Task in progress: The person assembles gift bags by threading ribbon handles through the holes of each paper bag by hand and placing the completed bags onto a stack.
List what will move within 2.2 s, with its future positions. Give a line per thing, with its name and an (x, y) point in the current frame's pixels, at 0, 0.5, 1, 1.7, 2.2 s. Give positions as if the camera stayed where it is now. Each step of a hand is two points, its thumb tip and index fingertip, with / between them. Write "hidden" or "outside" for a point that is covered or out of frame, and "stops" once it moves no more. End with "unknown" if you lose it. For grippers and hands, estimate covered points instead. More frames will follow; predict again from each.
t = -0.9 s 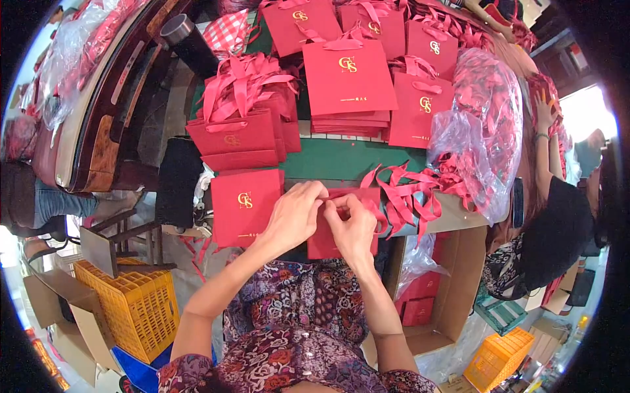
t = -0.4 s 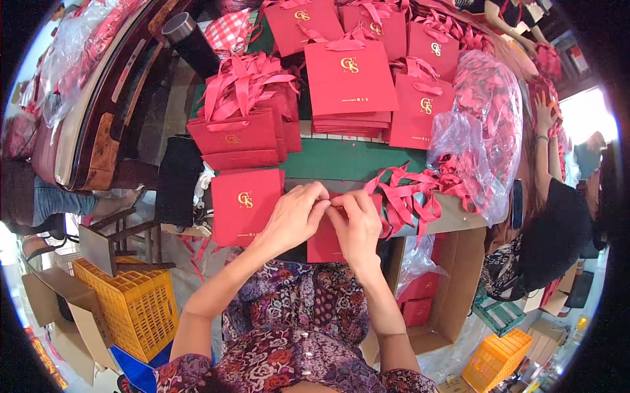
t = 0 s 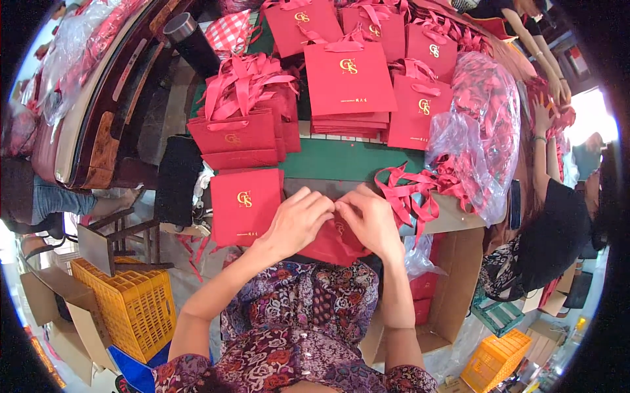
left hand: (328, 215)/(327, 209) (327, 211)/(323, 203) (326, 192)/(319, 190) (336, 200)/(332, 201) (344, 210)/(341, 204)
right hand: (342, 205)/(343, 202) (343, 178)/(341, 178) (375, 190)/(377, 190) (360, 198)/(364, 199) (352, 200)/(348, 195)

